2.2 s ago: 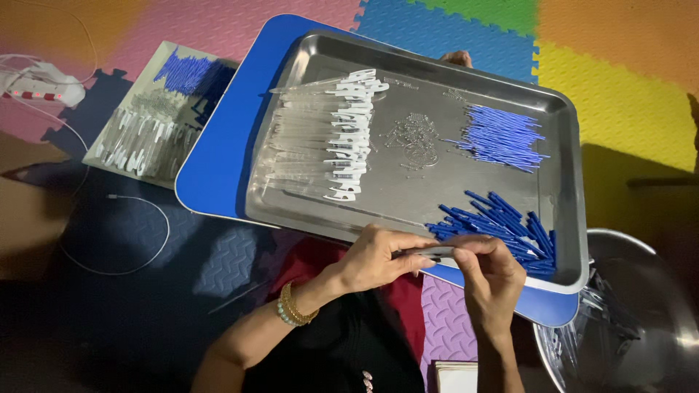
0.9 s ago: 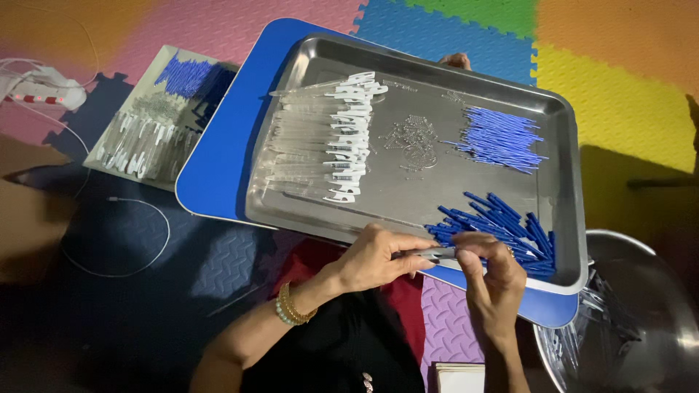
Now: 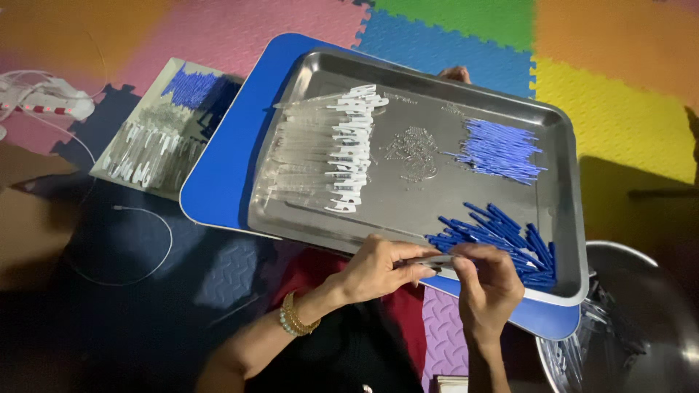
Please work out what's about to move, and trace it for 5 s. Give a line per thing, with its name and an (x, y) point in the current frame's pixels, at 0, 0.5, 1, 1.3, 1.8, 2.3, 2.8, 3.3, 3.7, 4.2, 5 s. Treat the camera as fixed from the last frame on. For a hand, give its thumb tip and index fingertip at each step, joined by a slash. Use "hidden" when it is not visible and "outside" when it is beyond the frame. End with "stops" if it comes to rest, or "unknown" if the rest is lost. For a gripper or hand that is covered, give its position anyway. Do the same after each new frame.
clear pen with white clip and blue plunger: (426, 261) (432, 263) (427, 262) (426, 257) (432, 258) (472, 277) hidden hidden hidden hidden hidden
thin blue ink refill: hidden hidden hidden hidden hidden hidden hidden hidden (492, 180) (438, 218) (437, 221)
small metal spring: hidden hidden hidden hidden hidden hidden hidden hidden (426, 175) (426, 198) (429, 204)
left hand: (433, 274)/(443, 255) (437, 275)/(448, 260) (432, 273)/(444, 249) (433, 270)/(441, 249) (433, 262)/(445, 254) (441, 281)/(450, 255) (413, 203)/(413, 197) (413, 199)/(412, 197) (419, 191)/(425, 185) (422, 190)/(426, 186) (427, 196)/(432, 192)
right hand: (458, 257)/(465, 253) (476, 265)/(471, 255) (469, 256)/(471, 255) (463, 259)/(459, 252) (476, 261)/(471, 246) (526, 274)/(500, 273) (635, 297)/(639, 306) (492, 181)/(504, 174) (501, 189)/(504, 185) (449, 238)/(448, 230) (447, 238)/(444, 234)

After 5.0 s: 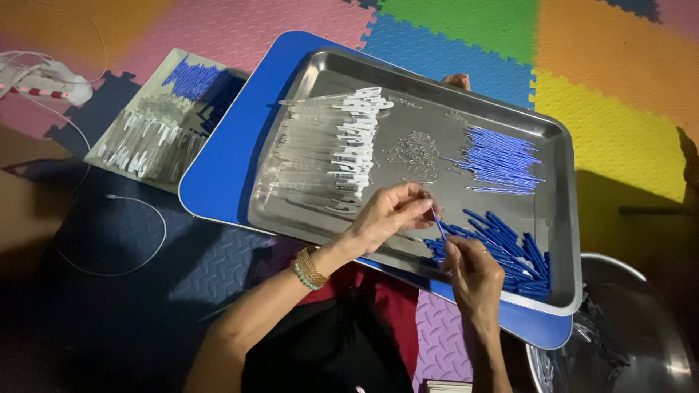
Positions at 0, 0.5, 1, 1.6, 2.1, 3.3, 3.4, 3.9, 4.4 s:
clear pen barrel with white clip: hidden hidden hidden (332, 198) (361, 219) (394, 214) (392, 218) (386, 231) (382, 239)
thin blue ink refill: (440, 228) (437, 231) (424, 232) (401, 230) (396, 230) hidden hidden hidden hidden
small metal spring: (433, 211) (431, 216) (416, 218) (386, 215) hidden hidden hidden hidden hidden
dark blue pen plunger: hidden hidden hidden hidden hidden (464, 212) (467, 213) (449, 218) (439, 211)
dark blue pen plunger: hidden hidden hidden hidden hidden hidden hidden (452, 209) (445, 196)
left hand: (431, 203)/(436, 199) (359, 200)/(365, 188) (340, 205)/(343, 184) (352, 201)/(356, 196) (373, 222)/(380, 219) (409, 214)/(420, 191) (404, 217)/(416, 195) (401, 221)/(415, 209) (402, 229)/(415, 217)
right hand: (449, 246)/(445, 241) (443, 252)/(441, 232) (434, 254)/(428, 236) (413, 243)/(402, 231) (423, 238)/(409, 234) (460, 218)/(463, 208) (470, 216)/(468, 213) (449, 220)/(444, 220) (440, 222)/(432, 216)

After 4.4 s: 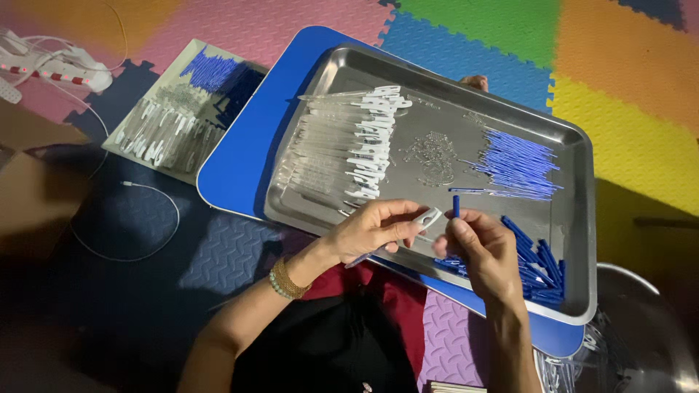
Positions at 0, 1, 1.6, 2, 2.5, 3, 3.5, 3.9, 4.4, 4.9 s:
clear pen barrel with white clip: (398, 237) (402, 250) (407, 251) (408, 258) (406, 259) (407, 261) (404, 261) (408, 263) (410, 263) (415, 262)
dark blue pen plunger: (455, 212) (476, 241) (488, 234) (458, 253) (471, 243) (467, 246) (465, 242) (469, 245) (462, 242) (465, 239)
left hand: (418, 227)/(432, 216) (420, 251)/(439, 235) (420, 261)/(440, 239) (422, 267)/(443, 246) (421, 259)/(450, 247) (423, 261)/(450, 249) (420, 259)/(449, 243) (427, 258)/(454, 247) (432, 250)/(454, 244) (434, 250)/(451, 247)
right hand: (456, 222)/(449, 216) (475, 252)/(471, 242) (484, 244)/(476, 228) (464, 266)/(456, 249) (489, 251)/(482, 234) (480, 245)/(479, 241) (479, 241)/(471, 234) (477, 242)/(475, 236) (471, 237)/(479, 229) (462, 248)/(460, 238)

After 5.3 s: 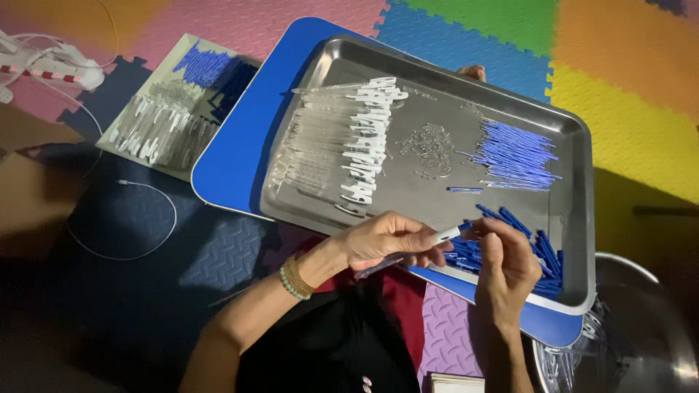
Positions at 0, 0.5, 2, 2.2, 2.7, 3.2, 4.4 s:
clear pen barrel with white clip: (411, 252) (414, 248) (415, 255) (415, 255) (415, 254) (420, 254) (426, 252)
left hand: (432, 242)/(442, 260) (434, 238)/(442, 253) (438, 244)/(439, 262) (437, 246)/(438, 263) (441, 242)/(444, 260) (442, 248)/(448, 257) (451, 245)/(457, 256)
right hand: (489, 236)/(483, 222) (467, 241)/(462, 227) (470, 237)/(464, 235) (466, 237)/(465, 239) (479, 234)/(470, 231) (471, 230)/(468, 236) (483, 229)/(481, 229)

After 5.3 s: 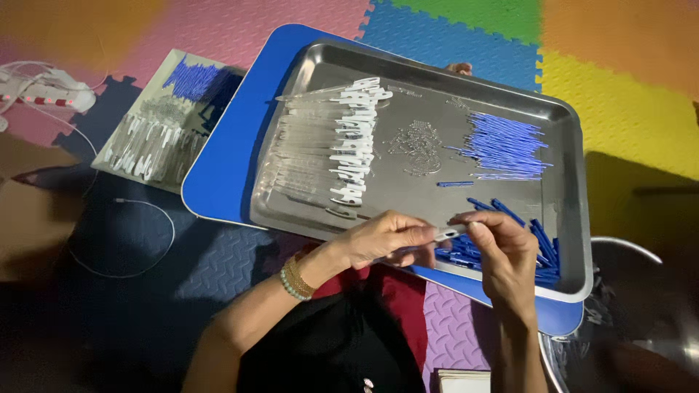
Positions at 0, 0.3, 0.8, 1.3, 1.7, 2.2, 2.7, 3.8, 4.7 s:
clear pen barrel with white clip: (417, 243) (416, 243) (416, 241) (418, 247) (413, 248) (407, 252) (402, 253) (404, 254) (411, 252)
left hand: (438, 229)/(441, 250) (433, 228)/(434, 253) (430, 231)/(435, 247) (435, 237)/(441, 246) (425, 239)/(428, 254) (422, 246)/(422, 266) (416, 244)/(415, 266) (419, 249)/(422, 262) (429, 246)/(432, 261)
right hand: (469, 223)/(462, 221) (469, 225)/(458, 217) (464, 233)/(461, 227) (476, 229)/(466, 228) (462, 228)/(458, 232) (518, 213)/(502, 226) (499, 215)/(489, 224) (483, 227)/(482, 235) (457, 232)/(468, 234)

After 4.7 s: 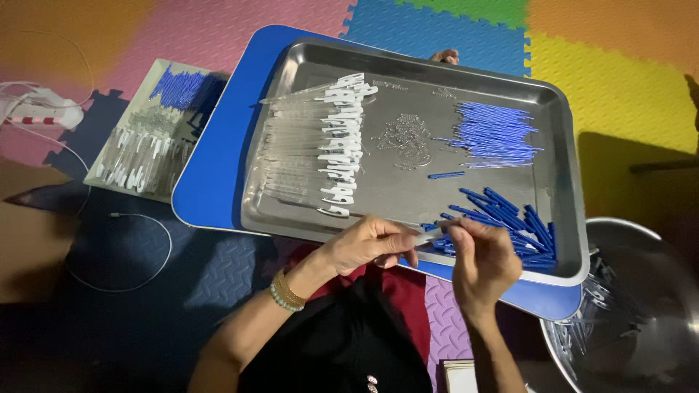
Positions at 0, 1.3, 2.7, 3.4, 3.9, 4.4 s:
clear pen barrel with white clip: (402, 246) (404, 246) (407, 240) (410, 246) (414, 248) (419, 248)
dark blue pen plunger: (443, 229) hidden (451, 225) (459, 229) hidden hidden
left hand: (418, 239)/(423, 253) (421, 244)/(432, 243) (419, 237)/(425, 239) (425, 239)/(426, 262) (428, 244)/(428, 263) (437, 243)/(439, 251)
right hand: (446, 222)/(457, 224) (444, 225)/(448, 233) (455, 224)/(453, 219) (466, 232)/(461, 225) (464, 233)/(462, 235) (463, 228)/(462, 236)

